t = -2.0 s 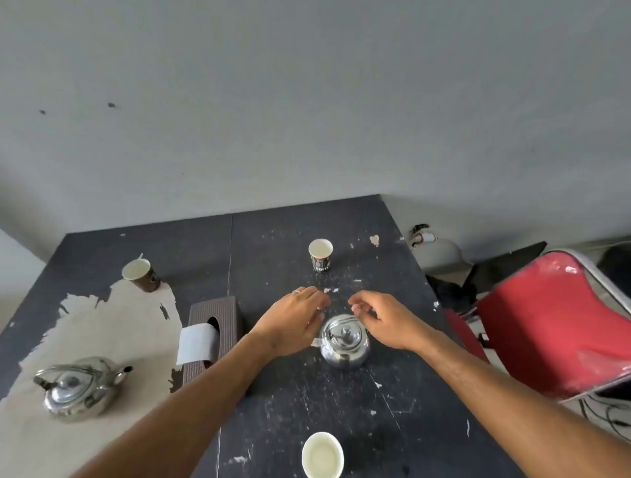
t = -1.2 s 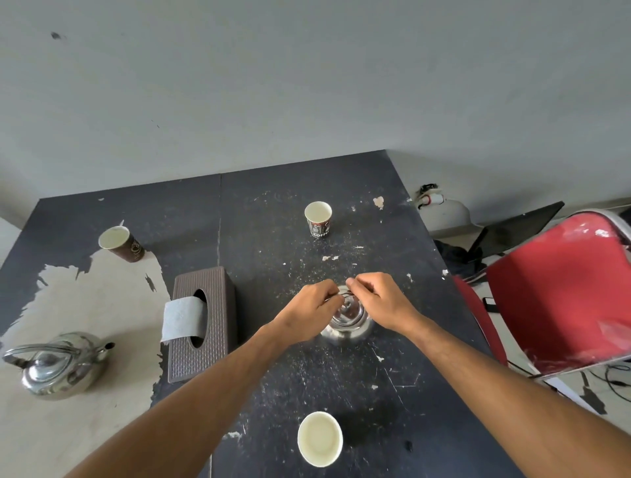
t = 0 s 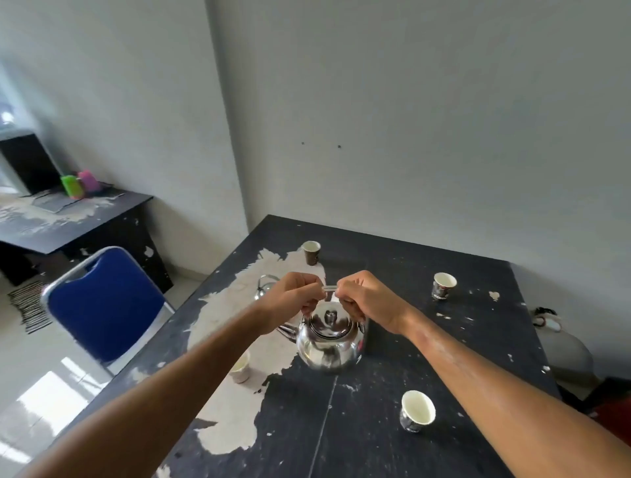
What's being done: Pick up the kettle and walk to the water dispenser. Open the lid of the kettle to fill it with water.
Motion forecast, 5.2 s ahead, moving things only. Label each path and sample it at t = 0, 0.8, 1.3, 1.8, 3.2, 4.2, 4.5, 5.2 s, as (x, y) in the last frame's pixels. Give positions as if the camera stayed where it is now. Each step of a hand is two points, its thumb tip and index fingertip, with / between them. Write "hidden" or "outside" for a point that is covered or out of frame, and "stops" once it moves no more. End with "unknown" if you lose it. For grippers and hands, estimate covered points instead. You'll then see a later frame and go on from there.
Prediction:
steel kettle: (330, 337) outside outside outside outside outside outside outside
steel kettle lid: (330, 319) outside outside outside outside outside outside outside
left hand: (326, 293)/(320, 306) outside outside outside outside outside outside outside
right hand: (335, 290)/(352, 307) outside outside outside outside outside outside outside

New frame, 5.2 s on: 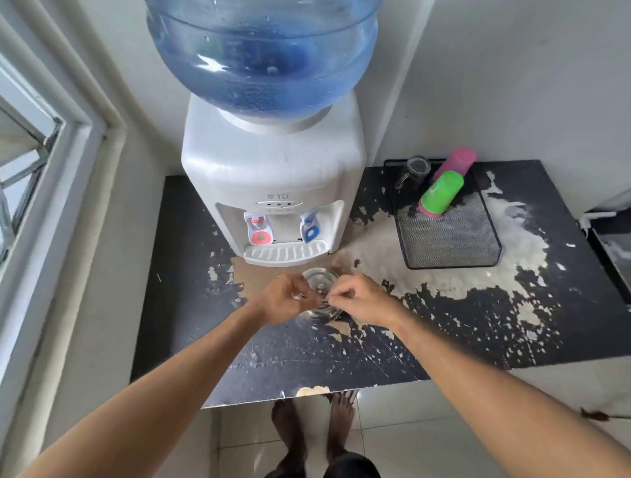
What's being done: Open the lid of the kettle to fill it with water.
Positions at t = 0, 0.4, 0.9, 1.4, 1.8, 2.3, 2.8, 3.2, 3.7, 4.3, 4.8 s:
steel kettle: (319, 296) (319, 295) (318, 296) (320, 295) (323, 294) (322, 294) (321, 294) (318, 295) (315, 280) (309, 258) (308, 258)
steel kettle lid: (320, 288) (320, 289) (318, 288) (328, 273) (352, 305) (355, 337) stops
left hand: (322, 304)/(321, 305) (318, 321)/(310, 293) (321, 312)/(306, 273) (324, 307)/(312, 270) (327, 308)/(314, 271) (325, 309)/(312, 271) (310, 301)/(281, 302) (306, 300)/(288, 316) (311, 291)/(299, 296) (302, 259)/(307, 265) (301, 256)/(307, 263)
right hand: (327, 300)/(324, 304) (329, 313)/(330, 311) (318, 294)/(317, 279) (330, 273)/(335, 270) (351, 277)/(351, 277) (353, 290)/(350, 288) (334, 291)/(343, 280) (331, 292)/(338, 278) (326, 276)/(331, 267) (320, 239)/(328, 247) (313, 230)/(317, 227)

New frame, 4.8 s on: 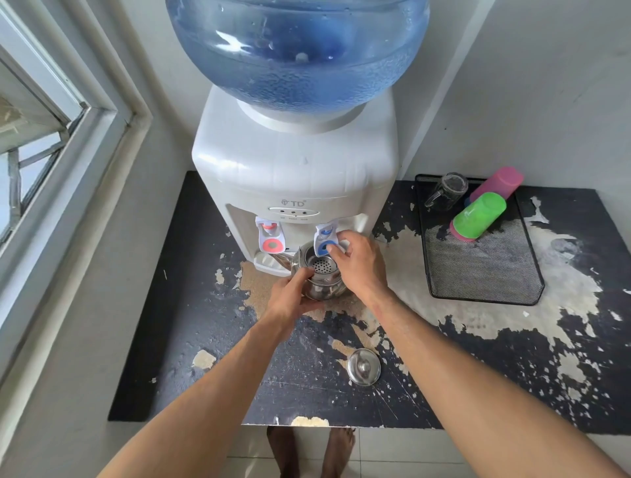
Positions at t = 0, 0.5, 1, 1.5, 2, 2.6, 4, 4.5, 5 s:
blue dispenser tap lever: (326, 244) (324, 233) (327, 231) (327, 230) (326, 231) (326, 231) (325, 230) (325, 230) (322, 246)
left hand: (314, 270)/(319, 278) (312, 266)/(316, 276) (309, 263)/(312, 275) (308, 260)/(311, 273) (307, 261)/(311, 274) (305, 259)/(308, 272) (305, 260)/(307, 270) (305, 260)/(309, 272) (309, 269)/(313, 277)
right hand: (330, 243)/(334, 239) (330, 235)/(336, 244) (333, 233)/(336, 237) (335, 235)/(337, 238) (334, 235)/(336, 240) (334, 236)/(337, 242) (333, 236)/(337, 242) (333, 237)/(337, 244) (332, 247)/(339, 251)

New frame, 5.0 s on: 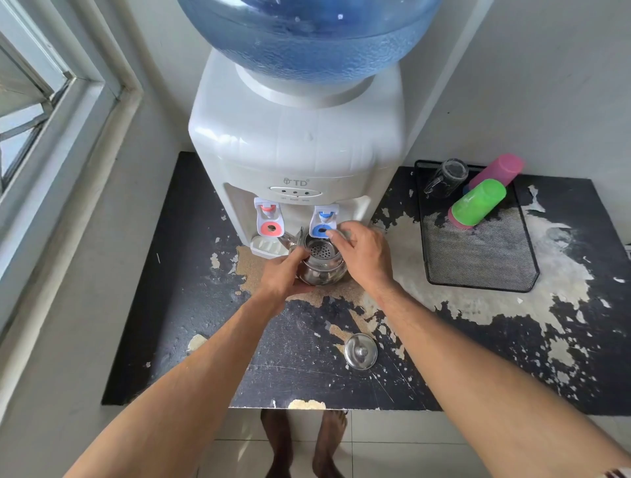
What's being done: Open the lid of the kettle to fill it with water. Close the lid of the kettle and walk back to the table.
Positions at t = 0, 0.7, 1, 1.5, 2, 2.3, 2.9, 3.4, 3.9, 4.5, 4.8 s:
steel kettle: (321, 259) (321, 294) (325, 304) (325, 307) (325, 307) (326, 307) (322, 311) (325, 310) stops
steel kettle lid: (361, 351) (361, 351) (361, 351) (361, 351) (358, 352) (375, 306) (322, 298) (324, 297) (325, 301) stops
left hand: (308, 253)/(312, 262) (308, 297)/(311, 303) (313, 309)/(311, 318) (312, 316)/(313, 322) (311, 315)/(305, 316) (314, 319)/(309, 319) (313, 310)/(303, 288) (322, 313)/(318, 291) (317, 339)/(309, 313) (316, 321)/(311, 304) (321, 299)/(313, 298)
right hand: (332, 231)/(339, 236) (343, 276)/(340, 274) (347, 287)/(342, 286) (362, 320)/(358, 317) (361, 357)/(360, 343) (377, 311)/(379, 304) (327, 305)/(322, 291) (330, 310)/(323, 291) (322, 351)/(331, 299) (339, 327)/(339, 293) (344, 303)/(342, 296)

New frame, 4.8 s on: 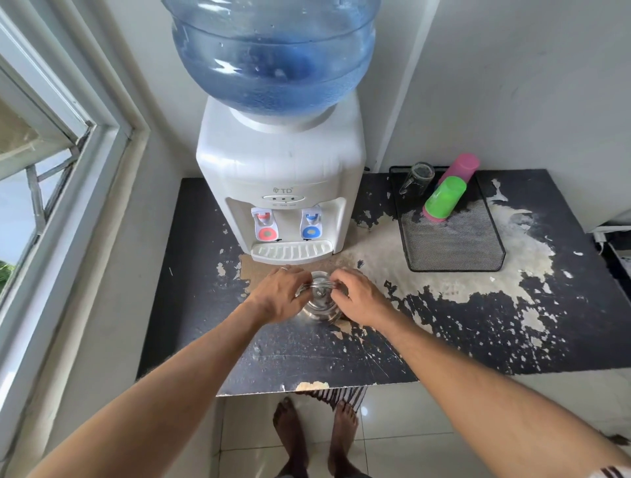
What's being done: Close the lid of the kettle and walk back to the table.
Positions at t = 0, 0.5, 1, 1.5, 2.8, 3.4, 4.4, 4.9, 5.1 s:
steel kettle: (320, 298) (333, 301) (439, 303) outside outside outside outside outside outside
steel kettle lid: (320, 291) (337, 291) (463, 297) outside outside outside outside outside outside
left hand: (314, 287)/(308, 288) (333, 266)/(330, 288) (470, 267)/(463, 282) outside outside outside outside outside outside
right hand: (334, 290)/(332, 284) (343, 271)/(342, 285) (494, 277)/(500, 299) outside outside outside outside outside outside

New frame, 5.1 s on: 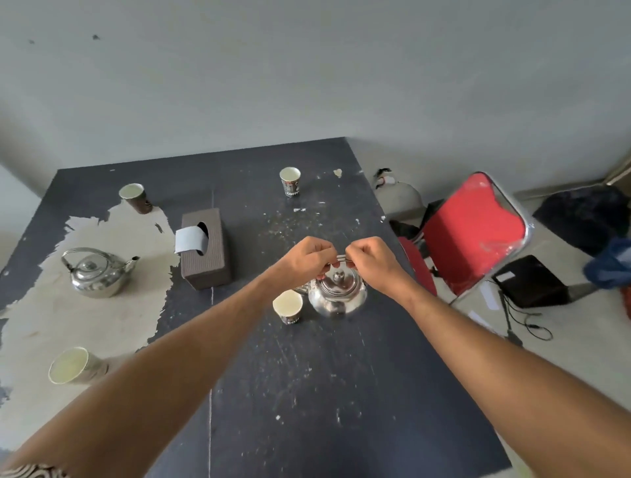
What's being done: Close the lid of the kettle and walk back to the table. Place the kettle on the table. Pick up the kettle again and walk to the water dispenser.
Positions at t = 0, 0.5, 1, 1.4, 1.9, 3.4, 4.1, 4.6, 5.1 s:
steel kettle: (337, 291) (310, 245) (309, 242) (308, 240) (308, 240) (308, 240) (308, 240) hidden hidden
steel kettle lid: (339, 279) (311, 236) (309, 233) (308, 232) (308, 232) (308, 232) (308, 232) hidden hidden
steel kettle: (100, 274) (100, 274) (100, 274) (100, 274) (100, 274) (98, 275) outside outside outside
left hand: (332, 259)/(331, 271) (305, 214)/(304, 226) (303, 214)/(299, 222) (294, 210)/(300, 211) (191, 248)/(185, 219) (65, 246)/(56, 258) outside outside outside
right hand: (348, 252)/(364, 266) (316, 211)/(329, 217) (315, 214)/(324, 218) (307, 204)/(302, 201) (205, 236)/(212, 216) (85, 246)/(83, 257) outside outside outside

